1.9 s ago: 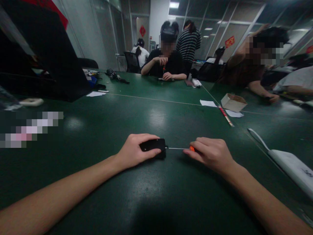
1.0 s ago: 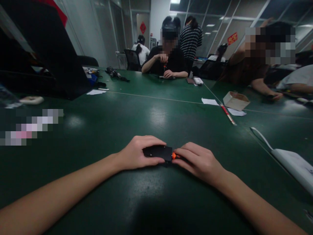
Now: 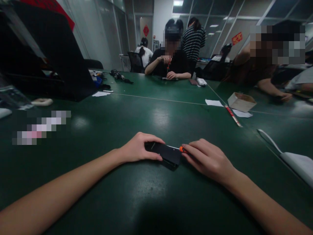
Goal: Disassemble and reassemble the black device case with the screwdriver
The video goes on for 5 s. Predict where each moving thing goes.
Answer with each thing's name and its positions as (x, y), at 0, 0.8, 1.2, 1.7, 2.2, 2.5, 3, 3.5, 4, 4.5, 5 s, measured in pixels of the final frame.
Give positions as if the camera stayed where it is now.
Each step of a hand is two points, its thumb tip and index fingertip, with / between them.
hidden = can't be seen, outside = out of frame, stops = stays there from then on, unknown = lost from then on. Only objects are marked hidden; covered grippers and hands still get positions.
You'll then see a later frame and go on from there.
orange and black screwdriver: (181, 149) (186, 144) (183, 140) (199, 155) stops
flat black case cover: (165, 151) (165, 143) (148, 120) (152, 123) (158, 129) (161, 132) (165, 141) (164, 138) (158, 132) stops
black device case with green circuit board: (164, 161) (165, 157) (165, 157) (169, 152) (185, 145) (183, 146) (182, 149) (180, 149) (174, 139) (172, 139) (170, 141)
left hand: (162, 162)/(166, 145) (163, 149)/(164, 138) (145, 117)/(156, 122) (153, 126)/(157, 126) (158, 133)/(161, 128) (160, 135)/(160, 134) (174, 150)/(171, 139) (174, 151)/(172, 141) (170, 141)/(168, 134) (171, 143)/(167, 133) (169, 143)/(165, 138)
right hand: (186, 154)/(181, 149) (187, 144)/(184, 144) (184, 148)/(183, 142) (174, 159)/(175, 146) (190, 139)/(183, 134) (188, 141)/(180, 135) (184, 155)/(177, 139) (178, 151)/(177, 138) (173, 140)/(172, 133) (179, 127)/(167, 129) (177, 131)/(164, 133)

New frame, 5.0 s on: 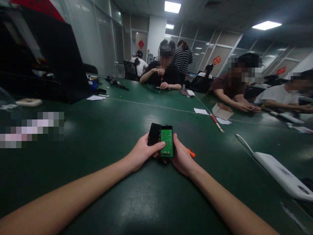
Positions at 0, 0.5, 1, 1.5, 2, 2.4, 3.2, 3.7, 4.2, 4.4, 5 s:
flat black case cover: (155, 134) (151, 135) (154, 133) (157, 140) (158, 143) (159, 142) (160, 138) (170, 143) (168, 142) (170, 140) (168, 145)
black device case with green circuit board: (167, 142) (173, 141) (174, 136) (169, 141) (168, 144) (167, 143) (167, 140) (165, 140) (168, 139) (170, 138) (167, 143)
left hand: (166, 143)/(162, 139) (155, 134)/(157, 134) (158, 140)/(161, 133) (158, 150)/(168, 142) (158, 154)/(165, 142) (160, 155)/(167, 142) (162, 149)/(164, 135) (165, 156)/(166, 130) (160, 144)/(165, 134) (158, 143)/(164, 133) (159, 142)/(163, 136)
right hand: (173, 133)/(161, 135) (182, 131)/(169, 133) (176, 136)/(169, 131) (169, 142)/(166, 135) (167, 144)/(166, 135) (164, 146)/(168, 134) (164, 143)/(165, 133) (167, 141)/(162, 138) (175, 136)/(173, 134) (177, 135)/(172, 134) (178, 135)/(173, 134)

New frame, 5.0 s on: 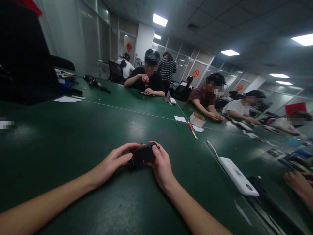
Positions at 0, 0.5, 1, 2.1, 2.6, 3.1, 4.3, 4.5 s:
flat black case cover: (143, 155) (133, 159) (133, 149) (135, 149) (133, 149) (125, 132) (129, 136) (130, 136)
black device case with green circuit board: (143, 153) (132, 156) (131, 151) (132, 148) (131, 147) (123, 131) (124, 134) (124, 135)
left hand: (134, 152)/(139, 146) (134, 152)/(135, 149) (129, 143)/(133, 139) (140, 169)/(145, 154) (137, 166)/(142, 153) (131, 143)/(132, 138) (132, 149)/(128, 143) (131, 150)/(127, 144)
right hand: (153, 145)/(149, 143) (144, 152)/(144, 151) (139, 157)/(140, 152) (133, 164)/(129, 152) (136, 157)/(126, 154) (154, 155)/(152, 154) (149, 162)/(145, 155) (149, 161)/(145, 155)

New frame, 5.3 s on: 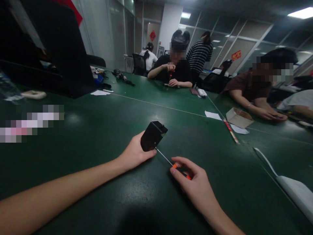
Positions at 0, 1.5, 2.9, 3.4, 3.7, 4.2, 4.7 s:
orange and black screwdriver: (175, 166) (179, 173) (182, 170) (182, 171) (182, 173) stops
flat black case cover: (158, 139) (158, 144) (161, 145) stops
black device case with green circuit board: (152, 136) (151, 140) stops
left hand: (158, 152)/(154, 143) (155, 162)/(156, 155) (154, 163)/(154, 156) (156, 162)/(156, 154) (163, 158)/(156, 152) (161, 156)/(155, 152) (162, 155)/(155, 153)
right hand: (171, 167)/(170, 160) (180, 164)/(173, 171) (181, 168)/(174, 165) (180, 170)/(173, 166) (179, 172)/(173, 168) (180, 171)/(174, 170) (181, 171)/(174, 170)

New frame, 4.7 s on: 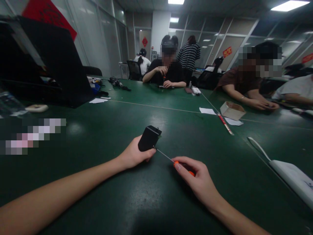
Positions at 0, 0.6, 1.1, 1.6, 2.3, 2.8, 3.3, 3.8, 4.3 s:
flat black case cover: (156, 140) (158, 140) (157, 140) (158, 141) (158, 142) (159, 143) (159, 143) (156, 139) (164, 150)
black device case with green circuit board: (149, 139) (150, 140) (150, 140) (151, 141) (151, 142) (151, 142) (152, 142) (149, 139) (156, 151)
left hand: (157, 150)/(152, 149) (157, 152)/(152, 149) (158, 153)/(153, 148) (157, 153)/(153, 148) (157, 155)/(153, 147) (157, 155)/(153, 148) (158, 155)/(154, 148) (159, 149)/(158, 153) (163, 156)/(166, 151)
right hand: (175, 162)/(170, 162) (176, 159)/(172, 171) (173, 162)/(172, 171) (171, 164)/(173, 170) (176, 157)/(172, 172) (175, 158)/(173, 172) (173, 164)/(173, 174) (169, 172)/(174, 170) (166, 169)/(168, 164)

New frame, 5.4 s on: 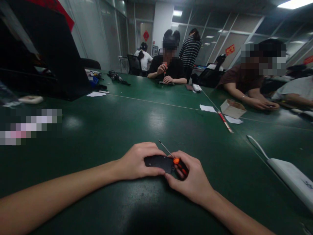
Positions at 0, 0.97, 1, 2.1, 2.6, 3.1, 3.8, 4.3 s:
orange and black screwdriver: (177, 161) (179, 158) (178, 158) hidden hidden (175, 155) (175, 154) (175, 153)
flat black case cover: (159, 164) (158, 161) (157, 161) (159, 168) (159, 170) (158, 168) (161, 154) (142, 133)
black device case with green circuit board: (160, 169) (160, 169) (160, 169) (160, 176) (159, 179) (159, 178) (159, 171) (156, 166)
left hand: (164, 174)/(168, 156) (163, 173)/(164, 155) (163, 174)/(165, 156) (163, 185)/(169, 161) (162, 186)/(170, 163) (163, 187)/(168, 161) (168, 166)/(168, 152) (141, 122)/(153, 129)
right hand: (167, 173)/(168, 161) (182, 163)/(176, 156) (181, 163)/(175, 156) (178, 163)/(170, 157) (175, 165)/(165, 158) (175, 156)/(169, 152) (175, 158)/(169, 153) (161, 177)/(158, 155)

